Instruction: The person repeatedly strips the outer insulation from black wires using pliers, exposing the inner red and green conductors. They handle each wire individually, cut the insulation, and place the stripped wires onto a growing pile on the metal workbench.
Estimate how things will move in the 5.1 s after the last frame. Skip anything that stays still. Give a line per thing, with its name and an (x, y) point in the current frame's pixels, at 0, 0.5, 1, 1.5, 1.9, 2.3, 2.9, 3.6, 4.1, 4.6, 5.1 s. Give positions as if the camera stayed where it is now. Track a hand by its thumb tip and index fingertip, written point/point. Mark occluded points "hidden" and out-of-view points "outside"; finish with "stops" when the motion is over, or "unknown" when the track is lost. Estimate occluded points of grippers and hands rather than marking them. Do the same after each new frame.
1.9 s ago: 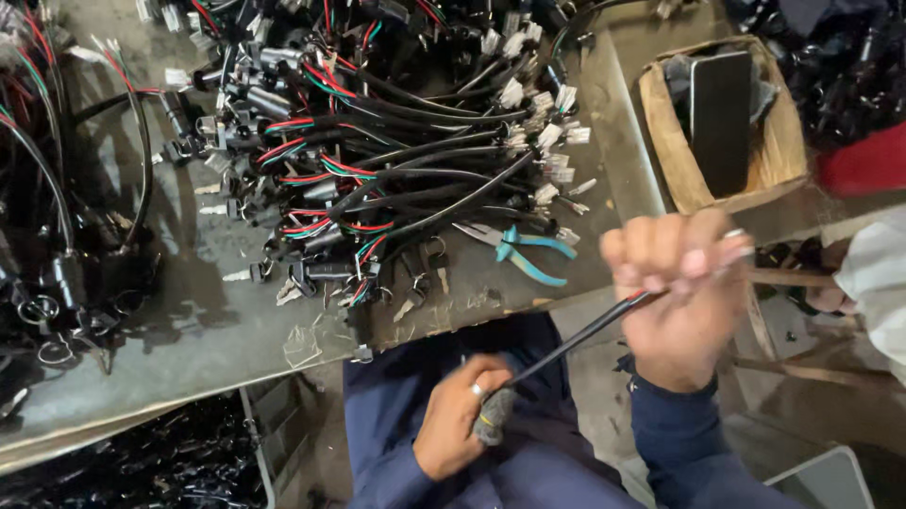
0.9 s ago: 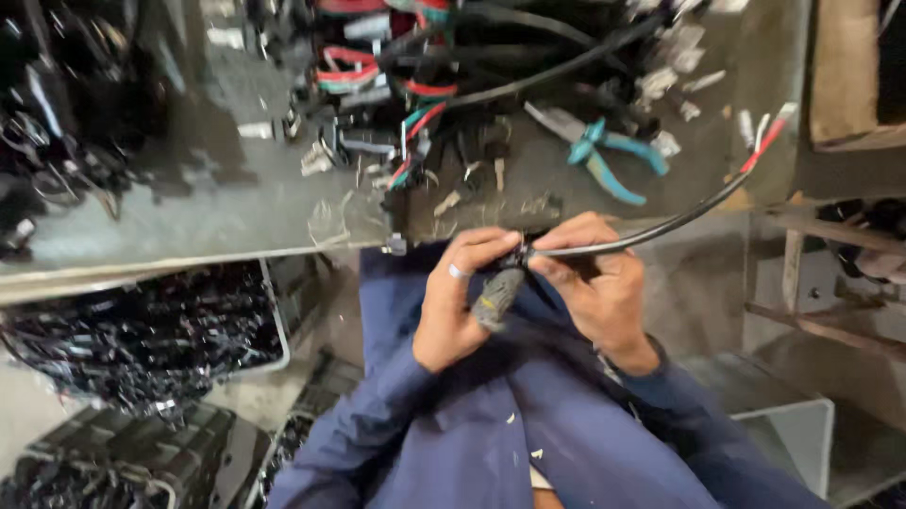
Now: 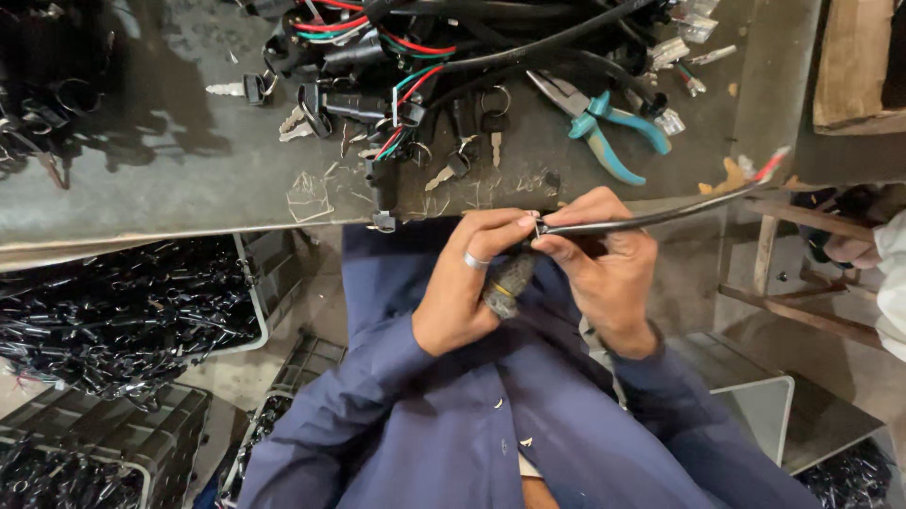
teal-handled needle-nose pliers: (595, 119) (595, 119) (595, 119) (595, 119) (630, 196) (546, 276) (543, 262) (538, 261) (526, 270) (537, 271) (569, 211)
black cable with ignition switch: (637, 222) (650, 173) (645, 164) (619, 215) (576, 166) (623, 209) (560, 148) (576, 154) (577, 165) (613, 162) hidden
left hand: (525, 275)/(529, 229) (516, 236)/(497, 203) (521, 256)/(518, 209) (550, 284)/(512, 228) (488, 240)/(473, 222) (497, 252)/(505, 222) (486, 284)/(482, 233) (472, 267)/(468, 228) (467, 271)/(464, 226) (498, 311)/(500, 235) (82, 149)/outside
right hand: (539, 247)/(551, 229) (536, 248)/(523, 222) (525, 285)/(518, 247) (533, 287)/(540, 260) (596, 219)/(626, 197) (558, 308)/(548, 259) (567, 286)/(534, 231) (549, 278)/(541, 244) (525, 295)/(526, 261) (529, 276)/(512, 250) (562, 206)/(574, 169)

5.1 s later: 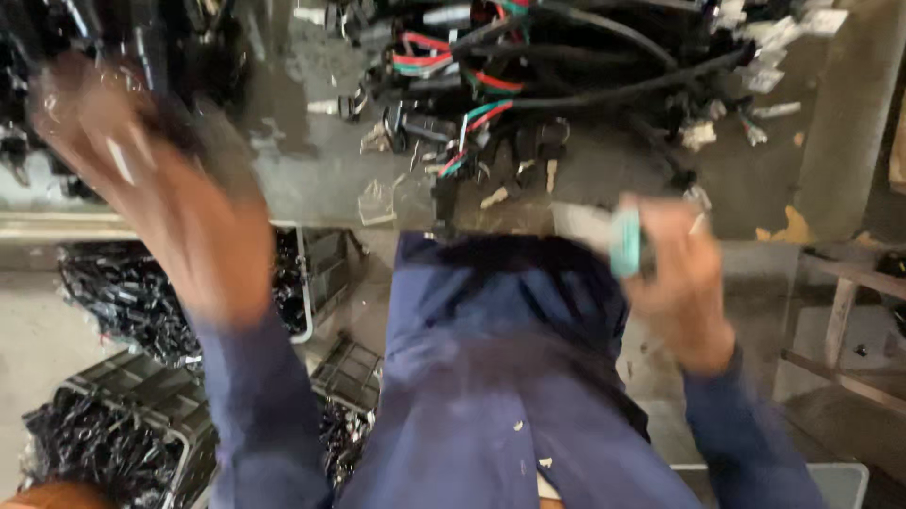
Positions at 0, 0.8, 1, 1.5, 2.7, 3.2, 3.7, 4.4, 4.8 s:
teal-handled needle-nose pliers: (623, 240) (660, 170) (675, 143) stops
black cable with ignition switch: hidden (604, 236) (637, 218) (632, 231) (708, 238) (696, 256) (631, 193) (645, 222) (568, 127)
left hand: (203, 135)/(140, 103) (551, 354)/(573, 325) (552, 314)/(561, 279) (575, 314)/(580, 294) (555, 295)/(557, 249) (546, 323)/(574, 278) (541, 267)/(545, 228) (569, 263)/(564, 240) (510, 242)/(501, 227)
right hand: (615, 236)/(633, 201) (683, 141)/(597, 147) (809, 73)/(753, 83) (868, 106)/(805, 99) (599, 280)/(607, 265) (575, 289)/(596, 235) (546, 313)/(545, 260) (583, 294)/(588, 250) (703, 119)/(723, 82)

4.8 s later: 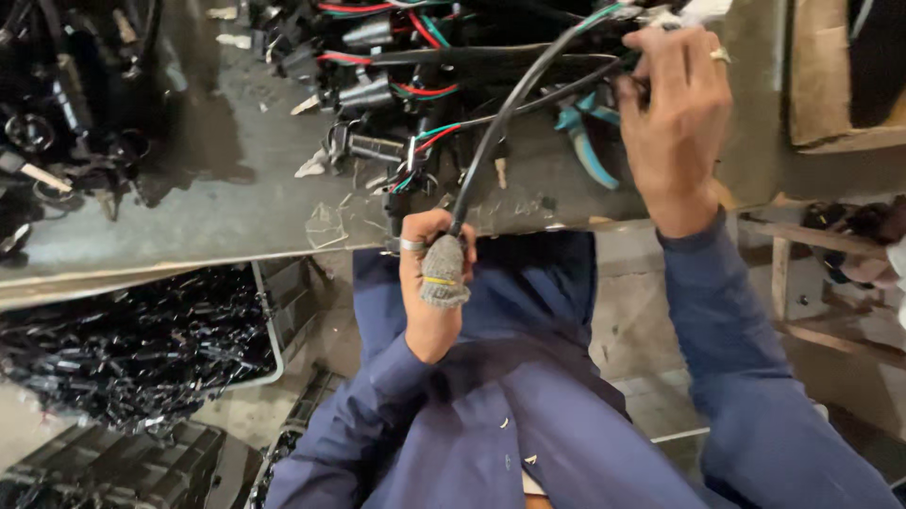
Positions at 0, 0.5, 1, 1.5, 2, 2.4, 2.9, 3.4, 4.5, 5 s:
teal-handled needle-nose pliers: (580, 116) (615, 204) (548, 281) (544, 267) (544, 263) (533, 273) (542, 294) (585, 208) (595, 124) (595, 124)
black cable with ignition switch: (498, 124) (500, 120) (606, 248) (539, 145) (548, 135) (572, 166) (567, 172) hidden hidden hidden
left hand: (461, 244)/(451, 230) (461, 231)/(455, 207) (517, 309)/(510, 248) (500, 284)/(490, 240) (499, 276)/(488, 251) (469, 271)/(462, 238) (505, 306)/(504, 258) (140, 142)/(29, 105) (552, 327)/(553, 288) (526, 310)/(530, 292)
right hand: (622, 101)/(631, 64) (606, 234)/(630, 192) (571, 299)/(546, 258) (579, 296)/(542, 237) (573, 287)/(550, 248) (540, 290)/(542, 262) (534, 292)/(521, 270) (574, 226)/(587, 188) (795, 194)/(712, 235) (711, 177)/(671, 214)

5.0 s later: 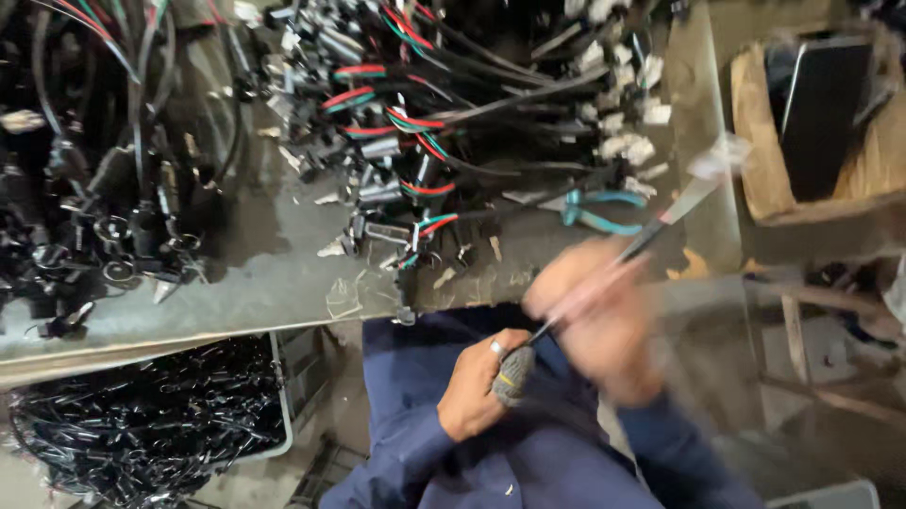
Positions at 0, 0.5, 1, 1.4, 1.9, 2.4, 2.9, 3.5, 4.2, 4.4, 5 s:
teal-handled needle-nose pliers: (578, 208) (578, 208) (578, 208) (578, 208) (578, 208) (578, 208) (599, 219) (554, 327) (532, 311) (536, 316) (519, 330)
black cable with ignition switch: (602, 280) (595, 292) (610, 296) (596, 271) (574, 251) (604, 245) (523, 185) (584, 283) (512, 211) (524, 212) (542, 229)
left hand: (524, 361)/(527, 343) (508, 365)/(494, 346) (515, 344)/(512, 306) (512, 341)/(502, 302) (512, 320)/(497, 282) (536, 321)/(507, 283) (478, 283)/(481, 264) (513, 361)/(513, 306) (485, 327)/(476, 305) (486, 327)/(479, 311) (457, 341)/(451, 301)
right hand: (663, 238)/(635, 271) (532, 342)/(525, 329) (528, 332)/(528, 316) (517, 318)/(530, 273) (513, 346)/(503, 311) (515, 344)/(503, 314) (601, 242)/(637, 225) (565, 336)/(542, 307) (562, 329)/(536, 295) (562, 336)/(538, 301) (529, 351)/(523, 319)

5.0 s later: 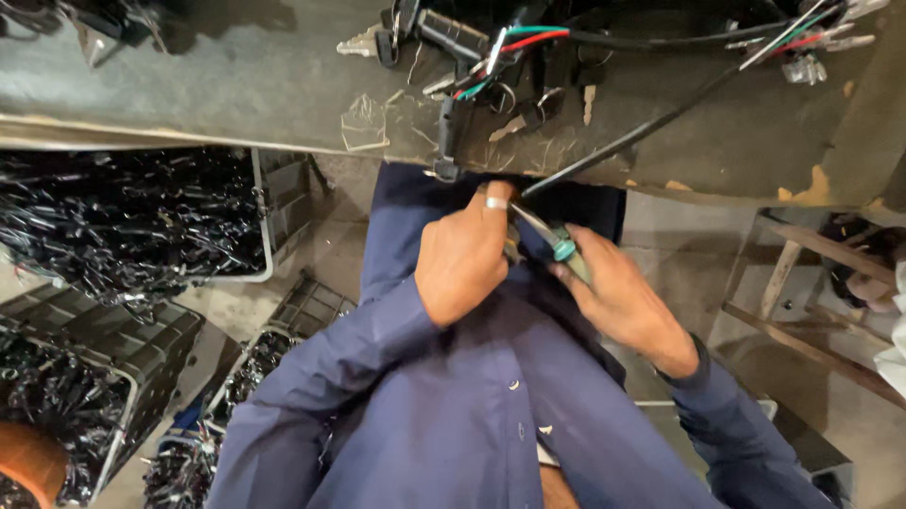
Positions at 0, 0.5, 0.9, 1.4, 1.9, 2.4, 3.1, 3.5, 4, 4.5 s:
teal-handled needle-nose pliers: (561, 246) (658, 258) (647, 153) (713, 104) stops
black cable with ignition switch: (637, 41) (637, 41) (652, 44) (742, 216) (725, 284) (754, 194) (722, 241) (728, 232) (742, 205) (660, 117)
left hand: (487, 240)/(496, 192) (168, 90)/(257, 72) (414, 75)/(479, 15) (547, 217)/(563, 229) (613, 324)/(630, 300) (579, 276)/(588, 261) (572, 265)/(583, 217) (565, 268)/(583, 219) (544, 292)/(600, 235) (532, 228)/(538, 187)
right hand: (560, 272)/(565, 235) (629, 256)/(644, 230) (665, 179)/(675, 133) outside outside (664, 270)/(639, 251) (595, 252)/(639, 213) (596, 250)/(644, 199) (585, 247)/(609, 195) (550, 279)/(549, 224)

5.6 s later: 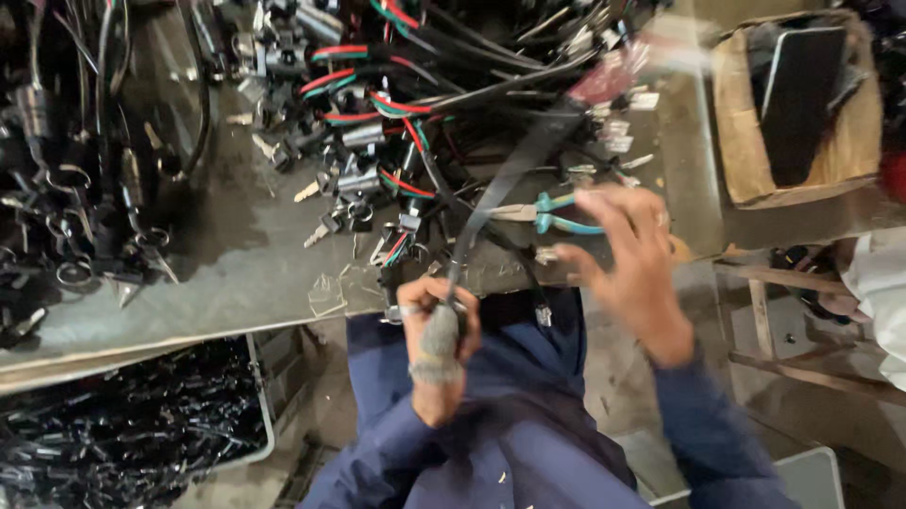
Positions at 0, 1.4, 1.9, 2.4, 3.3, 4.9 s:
teal-handled needle-nose pliers: (546, 213) (527, 323) (515, 317) (517, 310) (500, 332) (541, 199)
black cable with ignition switch: (507, 177) (596, 276) (496, 195) (516, 202) (513, 230) hidden
left hand: (452, 305)/(442, 291) (490, 347)/(485, 300) (472, 332)/(459, 296) (467, 327)/(459, 305) (443, 332)/(432, 301) (393, 117)/(381, 91)
right hand: (555, 254)/(582, 202) (539, 328)/(520, 299) (549, 336)/(517, 293) (544, 326)/(520, 296) (515, 351)/(500, 315) (551, 251)/(541, 219)

